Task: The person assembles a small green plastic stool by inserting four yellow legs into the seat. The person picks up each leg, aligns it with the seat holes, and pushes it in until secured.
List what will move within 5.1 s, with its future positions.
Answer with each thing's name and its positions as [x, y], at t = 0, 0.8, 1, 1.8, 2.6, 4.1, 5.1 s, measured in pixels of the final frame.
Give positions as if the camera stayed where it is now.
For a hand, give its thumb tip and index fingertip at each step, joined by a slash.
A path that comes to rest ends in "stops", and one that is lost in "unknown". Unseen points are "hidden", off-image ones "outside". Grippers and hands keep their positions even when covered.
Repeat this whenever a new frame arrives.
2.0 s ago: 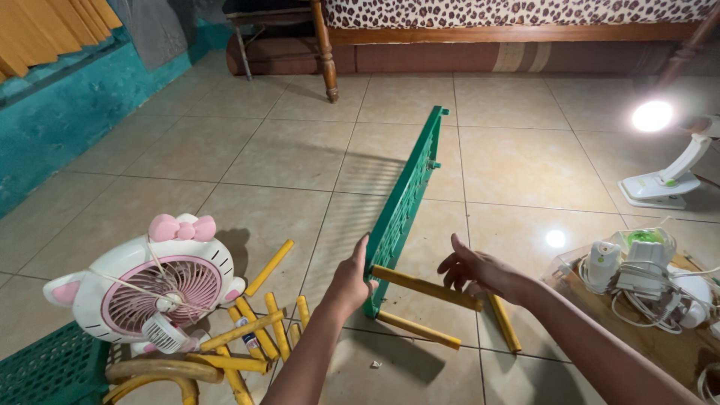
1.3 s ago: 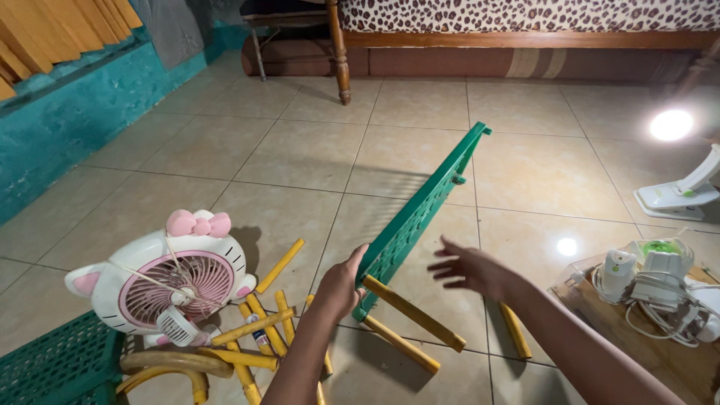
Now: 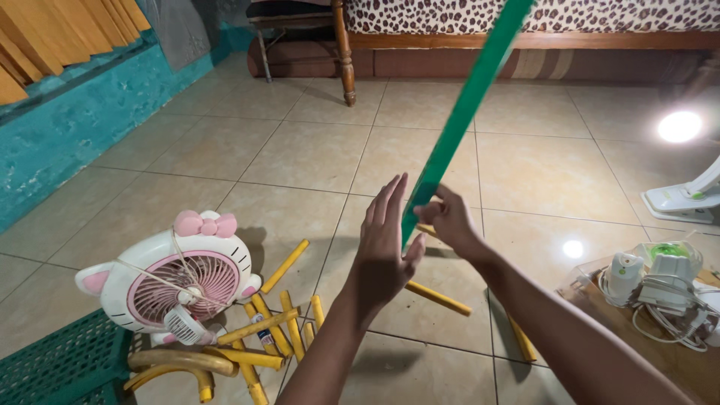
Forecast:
green perforated plastic seat: [464, 113] [360, 151] [386, 137] [443, 139] [393, 151] [397, 155] [388, 148]
yellow tube leg: [428, 230] [445, 177] [465, 169] [504, 169] [476, 151] [484, 156] [462, 155]
yellow tube leg: [436, 297] [483, 238] [484, 240] [491, 241] [486, 223] [488, 230] [444, 222]
yellow tube leg: [521, 334] [521, 334] [521, 334] [513, 317] [457, 249] [457, 279] [432, 280]
left hand: [417, 241]/[401, 180] [383, 196]/[348, 155] [397, 217]/[381, 187] [439, 234]/[429, 225] [399, 228]/[378, 214] [394, 228]/[375, 220] [363, 214]/[335, 189]
right hand: [415, 208]/[417, 195] [422, 250]/[422, 241] [426, 249]/[427, 238] [506, 329]/[520, 328] [454, 249]/[436, 246] [464, 270]/[453, 233] [429, 261]/[435, 238]

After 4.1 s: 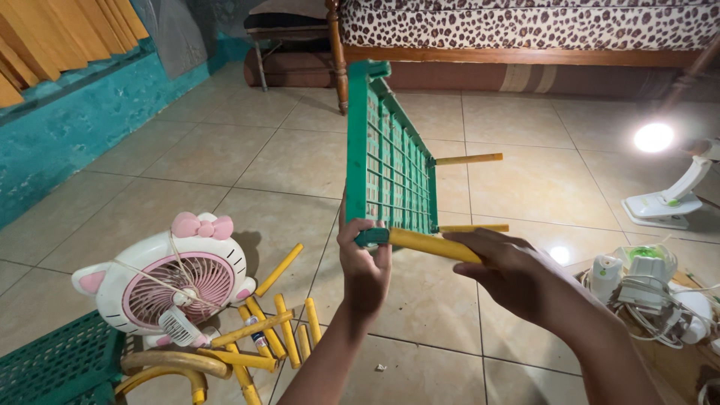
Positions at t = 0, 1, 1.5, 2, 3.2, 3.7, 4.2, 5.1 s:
green perforated plastic seat: [388, 158] [379, 151] [375, 163] [380, 164] [382, 179] [408, 176] [416, 183] [398, 200]
yellow tube leg: [469, 159] [449, 158] [448, 153] [449, 145] [447, 140] [488, 140] [489, 136] [502, 143]
yellow tube leg: [474, 228] [433, 222] [433, 218] [433, 209] [431, 202] [443, 191] [453, 191] [453, 185]
yellow tube leg: [439, 246] [410, 243] [405, 256] [402, 260] [391, 268] [375, 281] [388, 309] [335, 302]
yellow tube leg: [305, 343] [305, 343] [305, 343] [305, 343] [305, 343] hidden hidden [308, 367]
left hand: [385, 228]/[367, 220] [356, 214]/[328, 189] [360, 233]/[326, 202] [361, 234]/[333, 199] [357, 251]/[347, 219] [362, 239]/[362, 203] [365, 253]/[370, 222] [305, 339]/[298, 335]
right hand: [451, 266]/[441, 231] [419, 258]/[424, 236] [416, 265]/[412, 245] [409, 276]/[417, 259] [401, 278]/[416, 285] [384, 296]/[388, 298] [428, 259]/[405, 266] [376, 225]/[377, 241]

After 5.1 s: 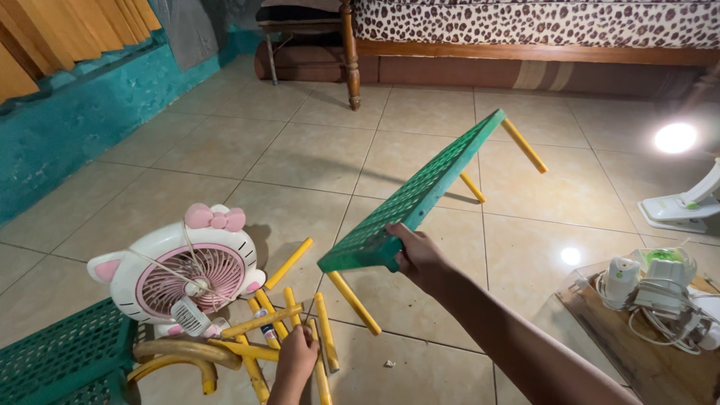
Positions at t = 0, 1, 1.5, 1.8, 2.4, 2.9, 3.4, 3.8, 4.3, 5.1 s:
green perforated plastic seat: [414, 200] [428, 186] [431, 187] [440, 180] [443, 180] [439, 183] [431, 191] [429, 193] [429, 197] [426, 189]
yellow tube leg: [524, 145] [543, 158] [546, 164] [554, 178] [555, 172] [551, 166] [542, 155] [539, 153] [538, 153] [534, 144]
yellow tube leg: [471, 187] [479, 186] [480, 190] [484, 194] [486, 193] [484, 193] [482, 189] [481, 189] [481, 191] [479, 183]
yellow tube leg: [354, 303] [344, 272] [341, 267] [337, 249] [344, 258] [341, 253] [370, 303] [377, 315] [382, 322] [374, 304]
yellow tube leg: [318, 366] [325, 320] [364, 298] [360, 280] [378, 282] [386, 306] [424, 324] [455, 328] [446, 318] [428, 274]
left hand: [315, 337]/[308, 332] [324, 315]/[323, 311] [343, 292]/[350, 292] [347, 285]/[353, 282] [377, 290]/[375, 306] [368, 274]/[387, 217] [375, 256]/[399, 225] [379, 269]/[400, 231] [377, 268]/[400, 234] [372, 245]/[388, 212]
right hand: [392, 225]/[392, 241] [406, 207]/[403, 216] [407, 209]/[393, 213] [410, 204]/[393, 204] [421, 205]/[408, 217] [417, 215]/[406, 229] [440, 226]/[420, 245] [449, 272]/[443, 281] [431, 313]/[434, 306] [412, 265]/[412, 250]

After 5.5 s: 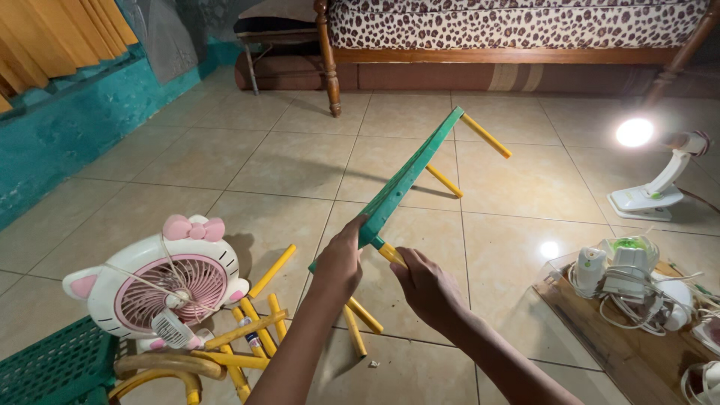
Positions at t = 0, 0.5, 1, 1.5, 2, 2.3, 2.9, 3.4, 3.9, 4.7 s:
yellow tube leg: [486, 135] [498, 143] [500, 146] [485, 138] [494, 143] [498, 145] [497, 142] [509, 158] [510, 162] [492, 141]
yellow tube leg: [359, 309] [362, 307] [358, 307] [360, 311] [355, 309] [352, 307] [356, 307] [352, 303] [333, 275] [358, 310]
yellow tube leg: [405, 270] [411, 272] [419, 288] [413, 270] [406, 274] [411, 287] [411, 268] [406, 296] [409, 287] [398, 278]
left hand: [358, 247]/[361, 216] [362, 244]/[371, 211] [358, 247]/[371, 212] [349, 247]/[363, 208] [347, 249]/[367, 212] [344, 249]/[367, 211] [358, 249]/[376, 207] [349, 258]/[375, 220] [361, 252]/[382, 210] [342, 260]/[364, 221]
right hand: [394, 264]/[395, 255] [397, 260]/[401, 247] [399, 258]/[386, 264] [396, 264]/[413, 271] [394, 259]/[407, 286] [397, 255]/[411, 291] [401, 260]/[414, 275] [401, 264]/[401, 297] [401, 259]/[395, 282] [383, 264]/[399, 290]

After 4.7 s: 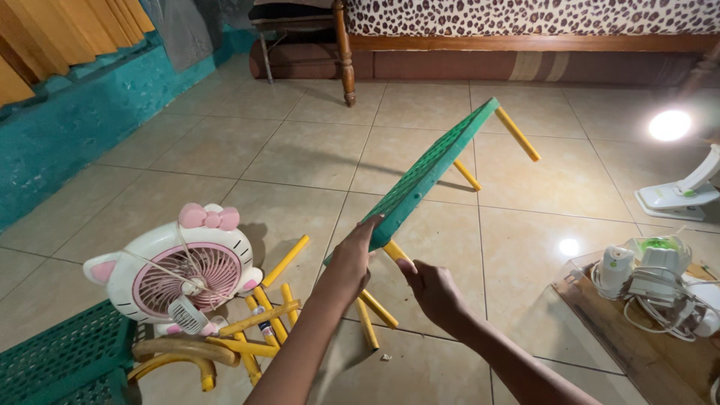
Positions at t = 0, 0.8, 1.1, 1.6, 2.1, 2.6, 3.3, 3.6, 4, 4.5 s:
green perforated plastic seat: [421, 178] [420, 170] [422, 173] [424, 173] [430, 171] [430, 176] [424, 173] [431, 180] [449, 193] [452, 200]
yellow tube leg: [518, 134] [522, 136] [495, 124] [511, 130] [533, 152] [539, 162] [540, 201] [553, 182] [583, 223] [594, 241]
yellow tube leg: [467, 174] [466, 175] [456, 175] [462, 175] [472, 180] [476, 184] [479, 193] [491, 192] [517, 214] [531, 230]
yellow tube leg: [374, 304] [367, 289] [386, 308] [375, 302] [363, 286] [341, 271] [324, 272] [318, 272] [323, 263] [320, 255]
yellow tube leg: [414, 273] [426, 257] [435, 254] [419, 263] [419, 277] [401, 293] [327, 275] [332, 286] [318, 287] [304, 281]
left hand: [358, 253]/[381, 215] [373, 235]/[388, 197] [380, 245]/[387, 208] [362, 247]/[381, 208] [374, 222]/[391, 195] [405, 235]/[383, 215] [329, 223]/[338, 200] [330, 231]/[325, 217] [323, 239]/[327, 217] [309, 220]/[315, 204]
right hand: [399, 258]/[415, 285] [418, 258]/[427, 269] [420, 255]/[444, 262] [405, 255]/[426, 281] [415, 249]/[418, 283] [392, 277]/[387, 290] [399, 286]/[393, 292] [452, 241]/[444, 244] [482, 195]/[471, 199] [478, 199]/[473, 188]

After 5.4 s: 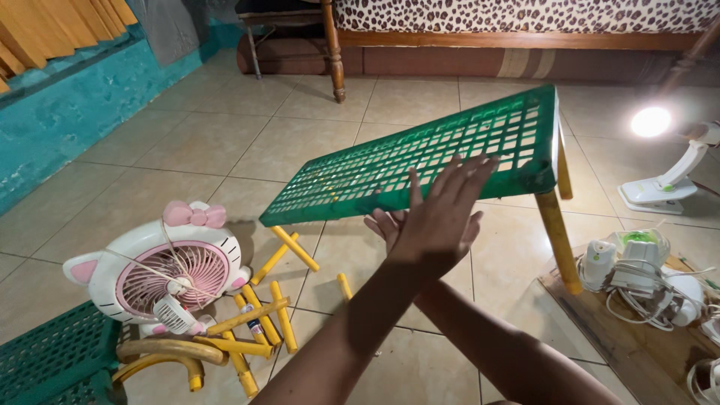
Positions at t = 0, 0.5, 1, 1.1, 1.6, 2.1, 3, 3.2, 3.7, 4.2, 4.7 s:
green perforated plastic seat: [422, 160] [396, 156] [387, 155] [385, 157] [383, 160] [382, 160] [386, 163] [385, 161] [374, 153] [371, 158] [374, 160]
yellow tube leg: [559, 242] [491, 249] [478, 236] [470, 234] [455, 244] [458, 241] [443, 261] [440, 259] [443, 234] [438, 238] [421, 261]
yellow tube leg: [562, 163] [526, 174] [517, 163] [516, 177] [511, 179] [511, 182] [504, 217] [503, 214] [499, 180] [491, 197] [487, 213]
yellow tube leg: [322, 223] [332, 202] [332, 203] [330, 203] [333, 203] [334, 205] [330, 193] [328, 190] stops
yellow tube leg: [295, 247] [273, 222] [273, 228] [270, 225] [273, 226] [272, 227] [270, 203] [268, 200] [264, 212] [266, 213] [262, 196]
left hand: [473, 220]/[491, 162] [412, 204]/[448, 156] [410, 200]/[422, 156] [410, 202]/[425, 161] [408, 203]/[440, 153] [414, 203]/[457, 158] [418, 195]/[457, 156] [416, 190]/[452, 147] [408, 189]/[449, 148] [414, 181]/[448, 158] [409, 192]/[436, 175]
right hand: [383, 216]/[394, 200] [369, 274]/[369, 261] [469, 220]/[469, 210] [462, 226]/[447, 229] [452, 243]/[447, 244] [453, 235]/[457, 250] [455, 224]/[435, 260] [444, 234]/[427, 251] [438, 227]/[443, 243] [438, 226]/[433, 263] [431, 237]/[416, 273]

